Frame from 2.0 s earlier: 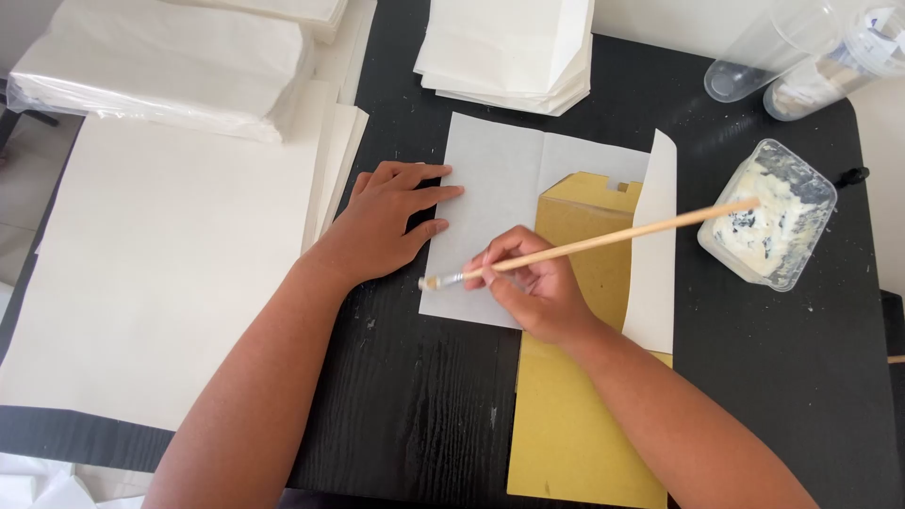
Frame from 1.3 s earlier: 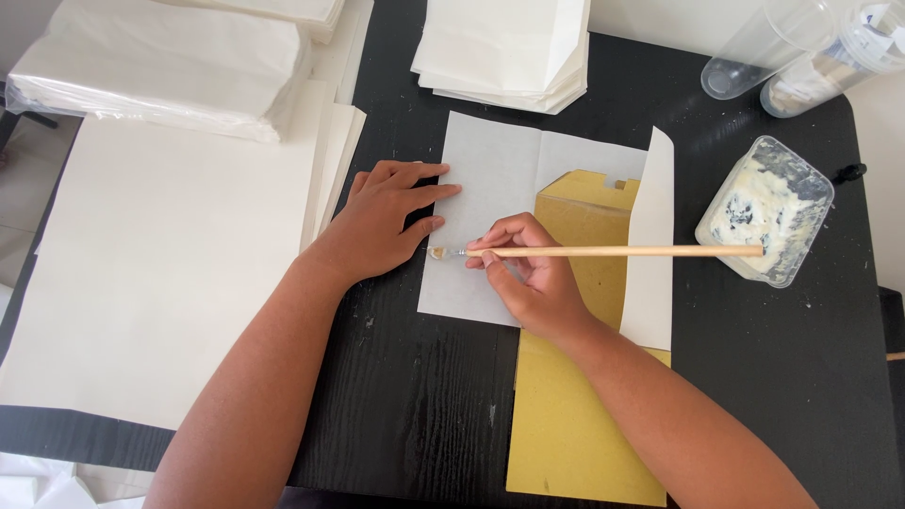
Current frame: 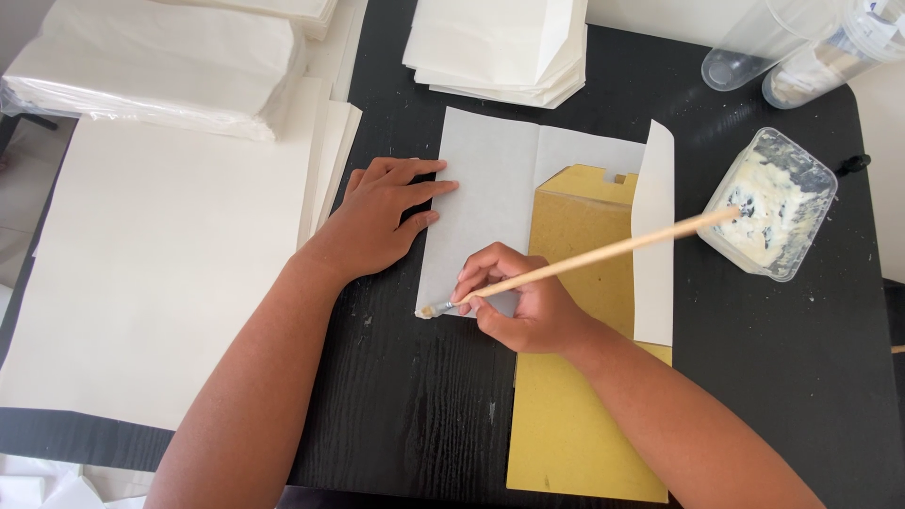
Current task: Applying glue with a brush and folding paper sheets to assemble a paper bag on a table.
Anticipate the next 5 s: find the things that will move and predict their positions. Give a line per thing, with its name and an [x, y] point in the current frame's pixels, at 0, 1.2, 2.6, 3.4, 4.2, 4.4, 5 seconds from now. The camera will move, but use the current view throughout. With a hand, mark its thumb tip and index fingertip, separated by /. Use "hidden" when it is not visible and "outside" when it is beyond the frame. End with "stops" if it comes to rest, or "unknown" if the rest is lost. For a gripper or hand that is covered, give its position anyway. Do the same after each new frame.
long wooden glue brush: [583, 260] [585, 245] outside outside outside outside outside
left hand: [433, 213]/[451, 191] [433, 213]/[451, 192] [609, 355]/[628, 308] stops
right hand: [471, 304]/[462, 282] [475, 295]/[470, 273] [807, 200]/[817, 185] [794, 213]/[819, 198] [851, 207]/[876, 195] [844, 208]/[865, 191] [882, 191]/[897, 189]

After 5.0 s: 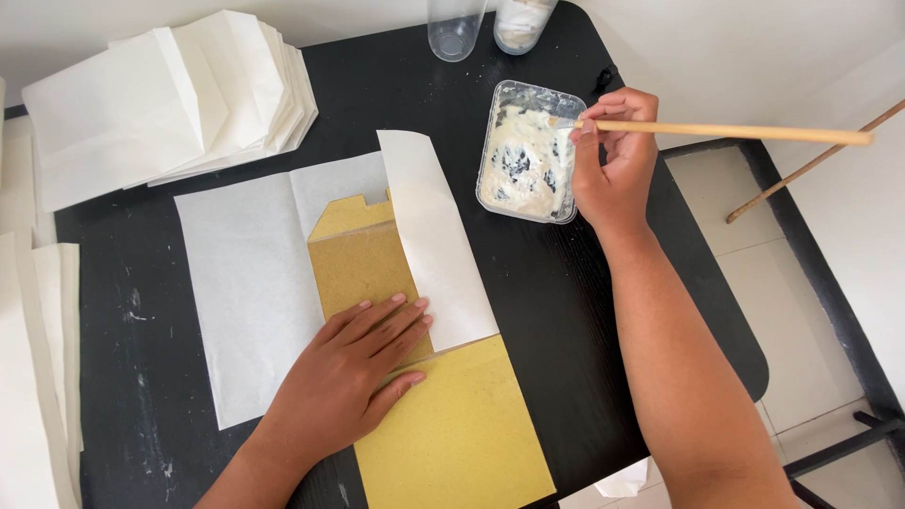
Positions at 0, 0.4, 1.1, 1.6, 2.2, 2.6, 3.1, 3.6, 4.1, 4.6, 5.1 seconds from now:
long wooden glue brush: [710, 130] [662, 108] [611, 92] [599, 98] [598, 97] [636, 96] [595, 98] [672, 88] [643, 109] [418, 134] [170, 168]
left hand: [423, 377]/[432, 318] [424, 376]/[433, 317] [422, 376]/[435, 318] [422, 374]/[435, 316] [422, 375]/[434, 317] [422, 375]/[434, 317] [422, 375]/[432, 318] [426, 379]/[430, 320] [432, 384]/[410, 308] [431, 379]/[406, 307] [412, 358]/[337, 294]
right hand: [588, 115]/[599, 107] [572, 132]/[576, 123] [535, 156]/[536, 152] [529, 156]/[533, 157] [526, 152]/[529, 156] [522, 151]/[521, 156] [526, 148]/[527, 156] [565, 125]/[570, 125] [547, 147]/[555, 143] [318, 238]/[326, 209] [158, 283]/[152, 270]

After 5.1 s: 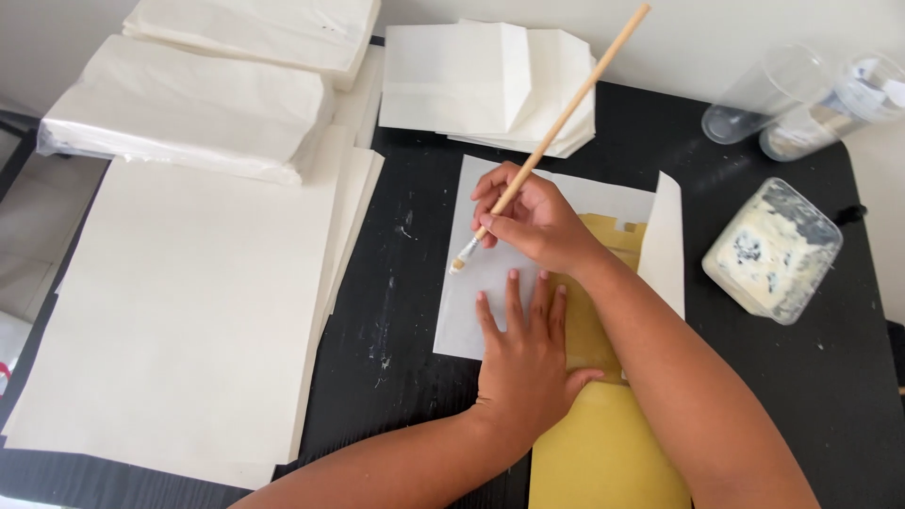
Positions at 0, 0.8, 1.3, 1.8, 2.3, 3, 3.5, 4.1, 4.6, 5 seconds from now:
long wooden glue brush: [550, 139] [568, 142] [593, 144] [608, 145] [570, 128] [591, 159] [606, 160] [563, 146] [592, 151] [612, 151]
right hand: [480, 217]/[477, 204] [484, 217]/[480, 201] [493, 212]/[492, 201] [500, 197]/[500, 195] [487, 201]/[498, 198] [492, 211]/[486, 202] [498, 200]/[498, 195] [482, 219]/[484, 213] [494, 204]/[491, 199] [506, 185]/[508, 180]

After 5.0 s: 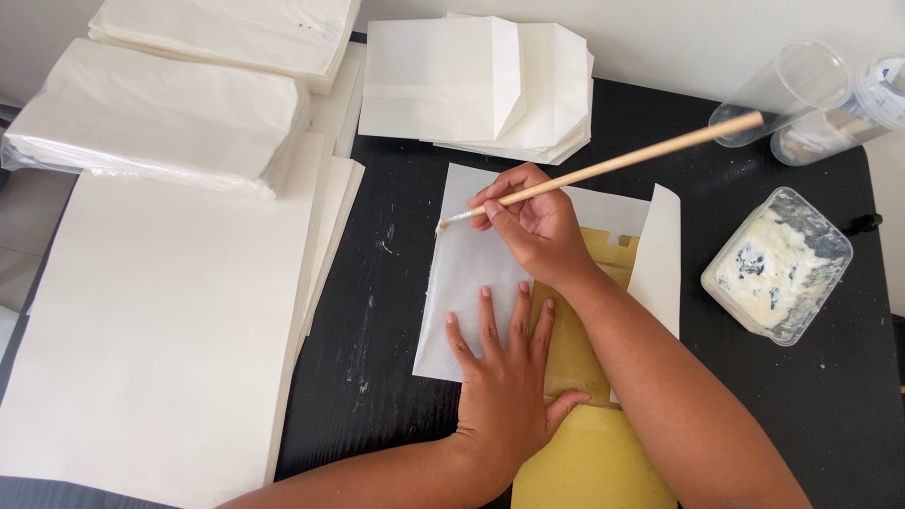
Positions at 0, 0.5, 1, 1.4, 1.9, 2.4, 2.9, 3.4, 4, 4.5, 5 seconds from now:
long wooden glue brush: [598, 171] [590, 153] [578, 155] [606, 173] [601, 165] [588, 158] [586, 156] [584, 161] [569, 172] [602, 195] [605, 255]
right hand: [485, 205]/[488, 200] [490, 200]/[495, 193] [475, 216]/[477, 215] [492, 195]/[499, 193] [489, 194]/[498, 193] [484, 197]/[483, 191] [483, 201]/[481, 194] [484, 201]/[479, 188] [473, 229]/[468, 225] [501, 185]/[490, 182] [484, 221]/[461, 218]

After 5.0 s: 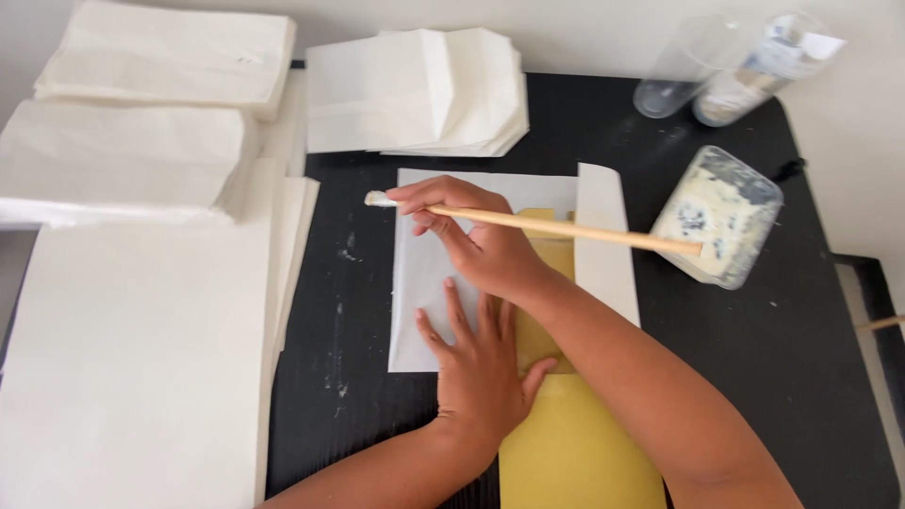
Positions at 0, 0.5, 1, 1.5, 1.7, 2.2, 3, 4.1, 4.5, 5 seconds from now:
long wooden glue brush: [534, 225] outside [882, 221] [878, 217] [875, 224] [890, 228] [882, 198] [859, 218] [865, 219] [875, 181]
right hand: [421, 210]/[400, 212] [857, 199]/[801, 201] [737, 222]/[737, 215] [726, 224]/[726, 215] [727, 230]/[726, 219] [728, 232]/[726, 221] [722, 224]/[726, 214] [728, 226]/[719, 217] [732, 229]/[725, 228] [726, 226]/[728, 225]

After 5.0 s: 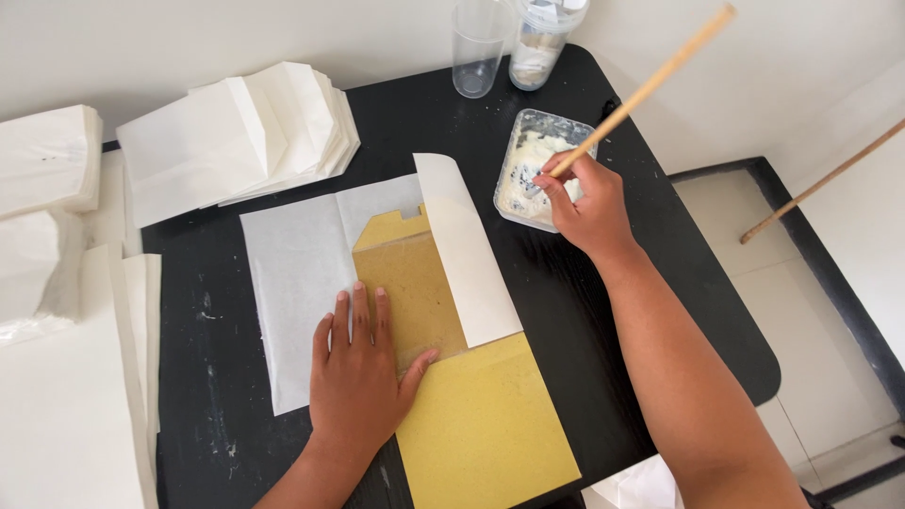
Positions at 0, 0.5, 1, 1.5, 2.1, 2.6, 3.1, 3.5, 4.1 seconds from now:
long wooden glue brush: [631, 102] [645, 95] [641, 93] [660, 100] [598, 105] [575, 105] [560, 97] [682, 96] [621, 117]
left hand: [434, 353]/[379, 291] [438, 354]/[379, 290] [439, 355]/[379, 290] [437, 356]/[380, 291] [437, 356]/[379, 289] [437, 354]/[380, 289] [435, 354]/[381, 287] [435, 353]/[380, 288] [420, 337]/[378, 289]
right hand: [538, 176]/[544, 174] [572, 151]/[578, 157] [572, 154]/[576, 160] [584, 153]/[581, 158] [568, 167]/[562, 175] [555, 171]/[556, 177] [548, 174]/[550, 180] [614, 132]/[601, 134] [528, 171]/[531, 160]

